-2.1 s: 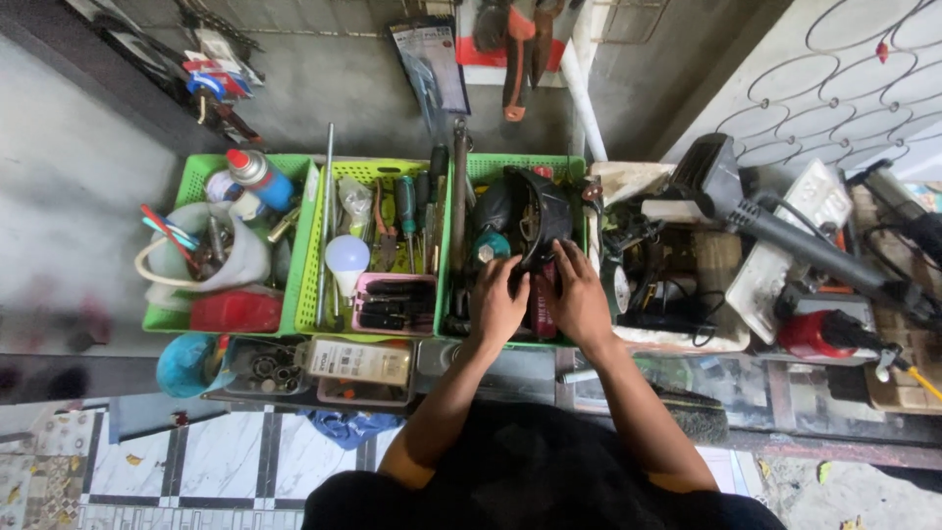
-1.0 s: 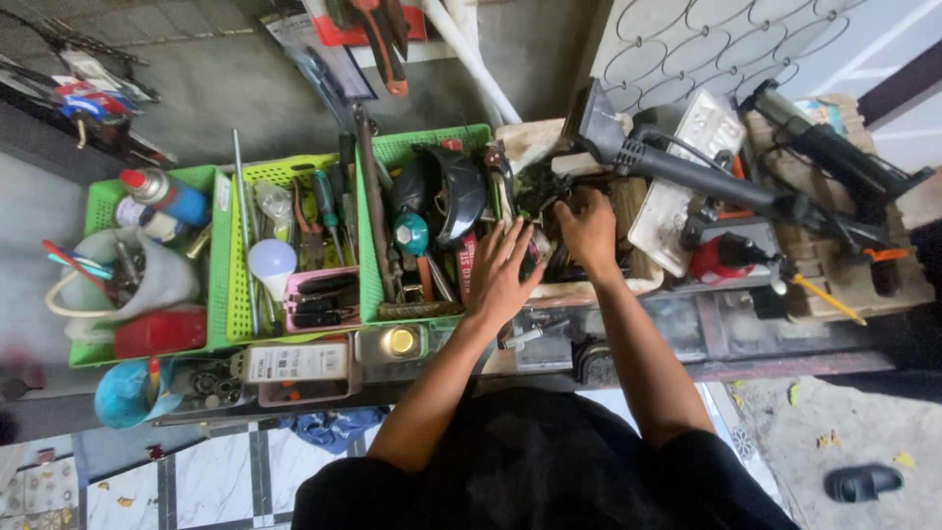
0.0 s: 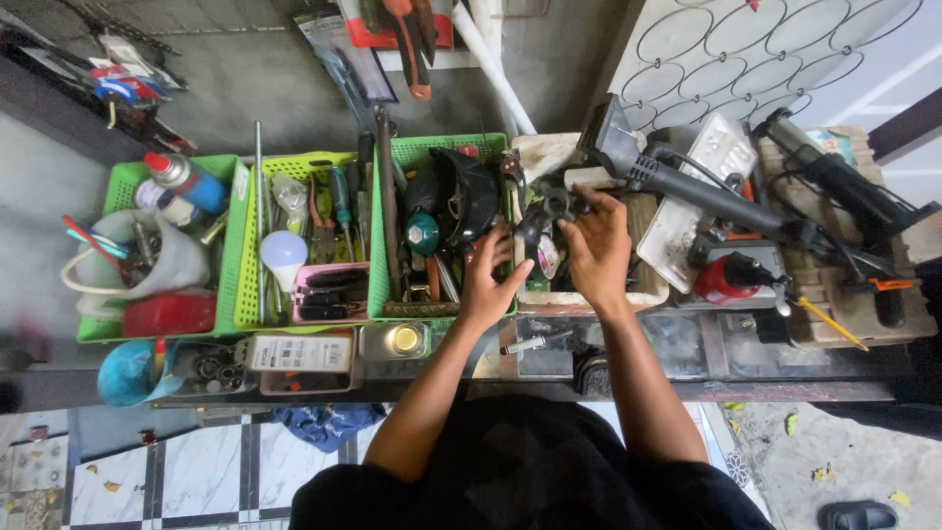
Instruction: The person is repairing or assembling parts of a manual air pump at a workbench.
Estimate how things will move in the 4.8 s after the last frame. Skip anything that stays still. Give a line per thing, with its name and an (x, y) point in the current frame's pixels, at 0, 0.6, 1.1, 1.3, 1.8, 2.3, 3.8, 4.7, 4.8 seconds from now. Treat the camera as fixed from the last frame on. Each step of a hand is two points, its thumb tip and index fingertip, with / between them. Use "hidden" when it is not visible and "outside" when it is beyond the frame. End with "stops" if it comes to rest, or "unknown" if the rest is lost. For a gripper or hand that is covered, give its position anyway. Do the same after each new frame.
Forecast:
black plastic pump fitting: (556, 203) (465, 248) (441, 269) (432, 269) (417, 269) (421, 264) (499, 272) (501, 278) (502, 281)
left hand: (530, 264)/(505, 222) (439, 290)/(435, 258) (402, 305)/(402, 275) (386, 294)/(387, 261) (374, 279)/(379, 245) (380, 271)/(385, 245) (489, 289)/(488, 275) (483, 295)/(478, 279) (483, 295)/(479, 278)
right hand: (566, 223)/(587, 195) (481, 258)/(481, 226) (455, 265)/(448, 249) (445, 268)/(444, 252) (418, 288)/(428, 259) (419, 279)/(425, 254) (479, 244)/(491, 246) (486, 273)/(484, 263) (490, 279)/(492, 272)

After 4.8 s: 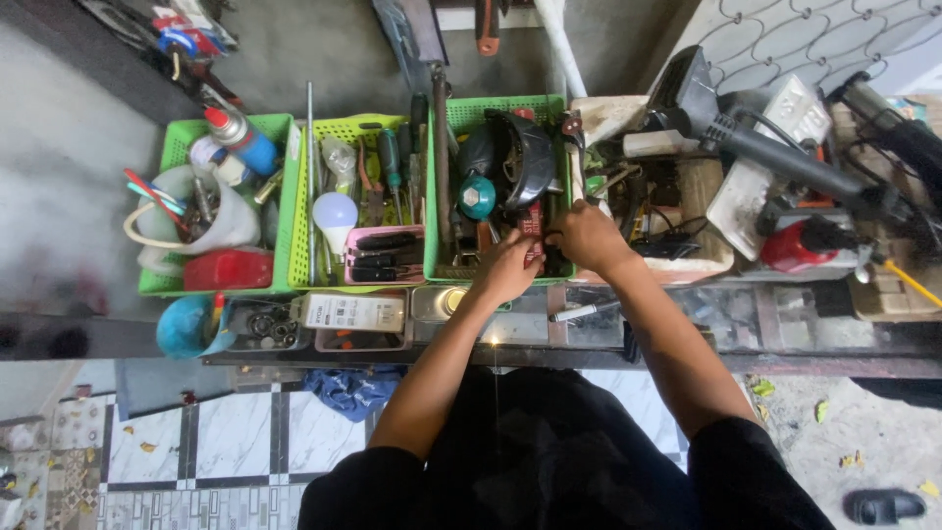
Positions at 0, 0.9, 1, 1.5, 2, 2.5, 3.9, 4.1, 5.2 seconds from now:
thin whitish tape roll: hidden (611, 212) (611, 212) (611, 207) (599, 164) (546, 181) (528, 194) (519, 198) (556, 119)
left hand: (542, 257)/(538, 241) (555, 237)/(553, 216) (563, 235)/(562, 212) (591, 227)/(590, 193) (580, 195)/(571, 151) (514, 186)/(514, 145) (519, 242)/(499, 157) (520, 246)/(492, 153) (545, 168)/(531, 72)
right hand: (549, 241)/(550, 235) (588, 244)/(590, 219) (613, 229)/(615, 203) (601, 232)/(604, 222) (634, 181)/(621, 173) (536, 226)/(562, 132) (509, 247)/(536, 156) (516, 254)/(532, 152) (557, 171)/(573, 67)

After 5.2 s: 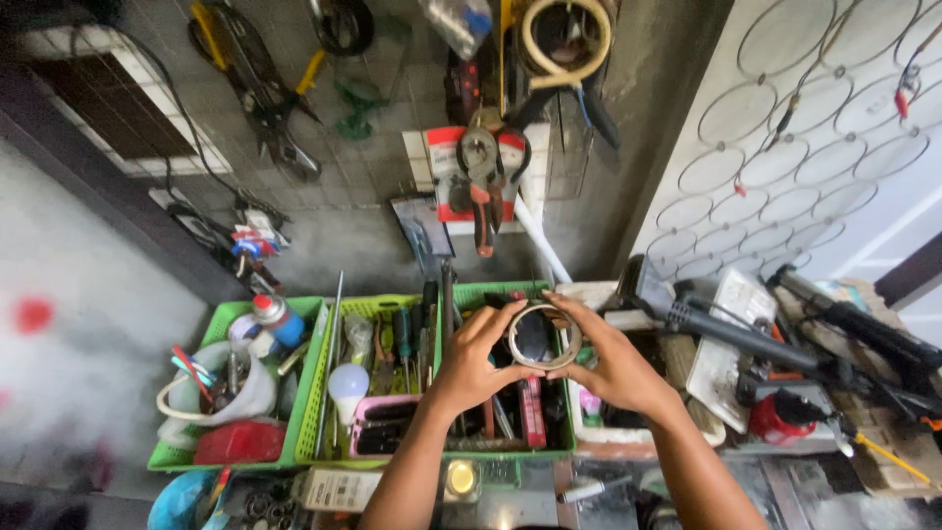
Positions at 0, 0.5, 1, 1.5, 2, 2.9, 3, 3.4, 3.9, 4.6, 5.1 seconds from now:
thin whitish tape roll: (545, 337) (544, 246) (562, 71) (571, 45) (574, 40) (574, 46) (575, 48) (571, 58) hidden hidden hidden
left hand: (539, 374)/(521, 301) (538, 280)/(518, 217) (547, 118)/(525, 33) (564, 96)/(533, 3) (568, 98)/(533, 6) (569, 103)/(533, 11) (568, 106)/(533, 14) (543, 168)/(522, 99) (542, 317)/(536, 278) (584, 412)/(575, 383) (587, 409)/(581, 384)
right hand: (550, 377)/(554, 298) (554, 281)/(562, 210) (572, 122)/(598, 29) (580, 99)/outside (580, 100)/outside (577, 110)/(618, 4) (575, 113)/(619, 7) (572, 171)/(604, 101) (586, 327)/(600, 283) (606, 401)/(610, 386) (611, 368)/(632, 358)

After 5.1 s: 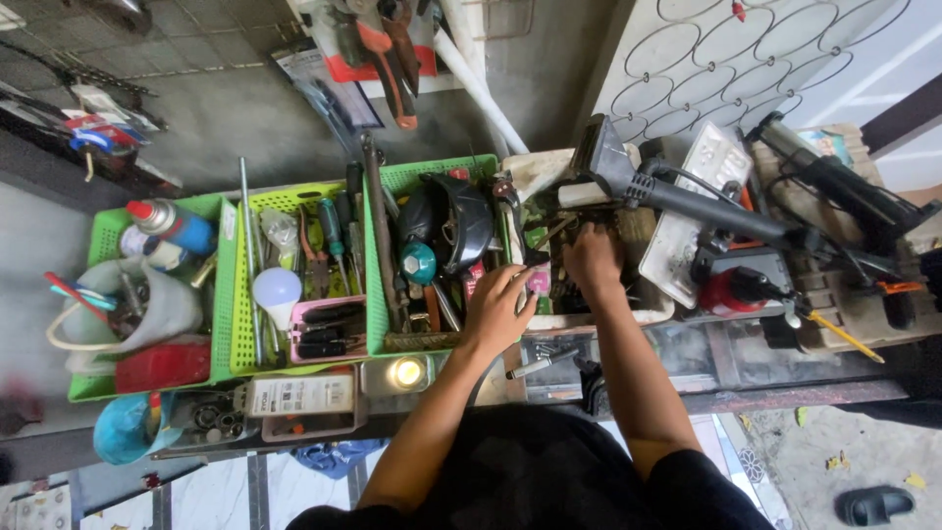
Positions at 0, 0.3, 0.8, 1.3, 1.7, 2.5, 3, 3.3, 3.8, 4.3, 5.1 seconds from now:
metal cylinder with thin rod: hidden hidden (574, 235) (559, 238) (530, 270) (456, 329) (449, 339) (453, 338) (457, 318) (448, 289) (464, 258)
left hand: (535, 297)/(528, 271) (536, 299)/(533, 276) (535, 294)/(530, 269) (539, 296)/(522, 257) (476, 275)/(480, 263) (455, 341)/(455, 323) (452, 354)/(452, 332) (456, 351)/(455, 329) (453, 327)/(457, 306) (451, 302)/(450, 276) (462, 264)/(463, 245)
right hand: (564, 244)/(586, 231) (561, 240)/(583, 231) (566, 244)/(581, 229) (565, 244)/(560, 240) (529, 280)/(530, 260) (462, 350)/(459, 324) (454, 366)/(456, 335) (460, 364)/(462, 336) (463, 342)/(463, 311) (458, 316)/(463, 286) (470, 273)/(477, 257)

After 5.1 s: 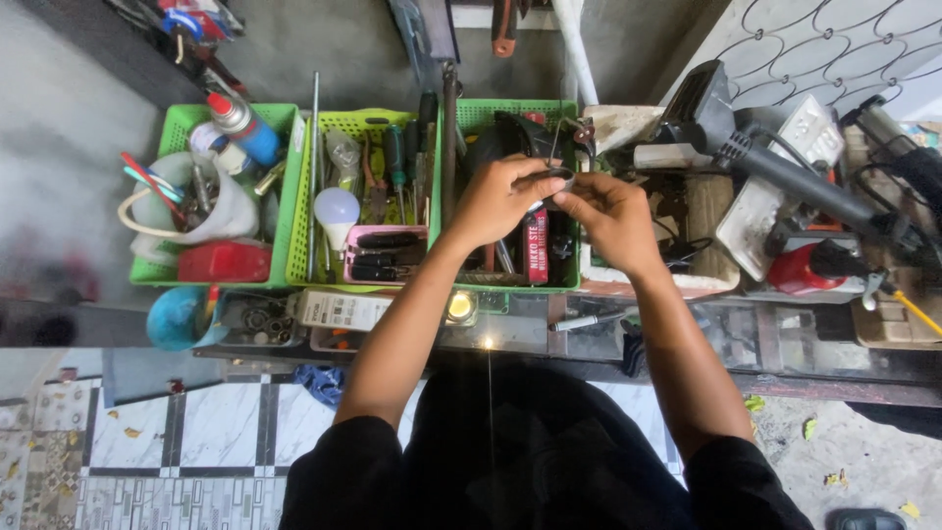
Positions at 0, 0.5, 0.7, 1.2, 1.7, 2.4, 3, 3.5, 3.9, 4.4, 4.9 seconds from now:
metal cylinder with thin rod: (558, 181) (567, 207) (562, 227) (546, 248) (543, 250) hidden hidden hidden hidden hidden hidden
left hand: (560, 184)/(559, 169) (563, 200)/(558, 182) (560, 226)/(553, 192) (552, 242)/(551, 227) (548, 246)/(537, 227) (462, 237)/(452, 205) (448, 254)/(448, 252) (447, 259)/(453, 241) (455, 262)/(460, 238) (543, 264)/(542, 241) (600, 249)/(586, 229)
right hand: (561, 197)/(567, 185) (561, 218)/(574, 212) (552, 230)/(565, 224) (540, 261)/(556, 244) (544, 262)/(552, 242) (462, 261)/(466, 221) (455, 267)/(452, 253) (457, 265)/(452, 246) (468, 268)/(468, 250) (555, 273)/(558, 250) (626, 272)/(630, 250)

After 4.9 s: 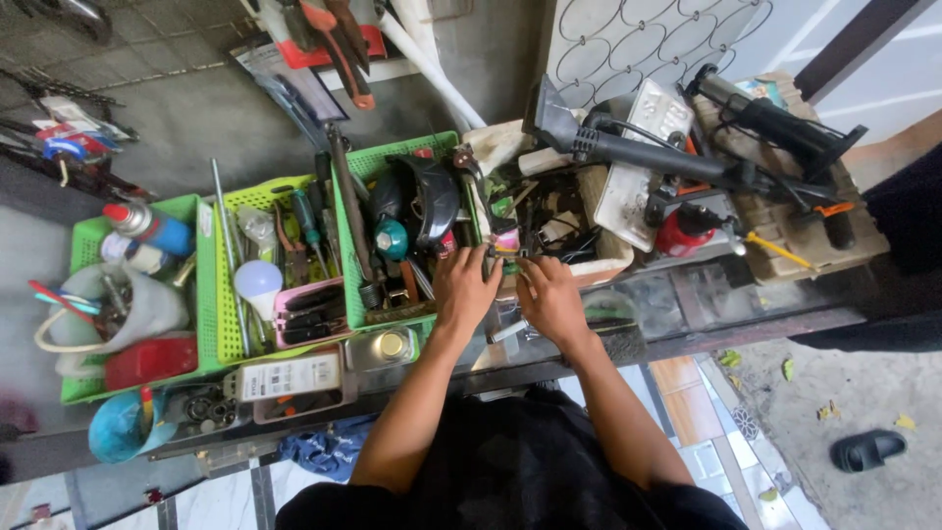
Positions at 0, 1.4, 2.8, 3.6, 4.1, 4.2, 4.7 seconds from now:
yellow utility knife: hidden (522, 207) (532, 247) (460, 259) (456, 261) stops
left hand: (499, 262)/(483, 247) (511, 232)/(500, 217) (525, 282)/(521, 273) (464, 296)/(452, 282) (450, 283)/(445, 274) (451, 284)/(446, 275) (458, 292)/(443, 276)
right hand: (519, 280)/(517, 258) (537, 236)/(529, 227) (546, 227)/(534, 227) (459, 246)/(467, 236) (446, 250)/(458, 224) (444, 253)/(457, 229) (446, 265)/(451, 234)

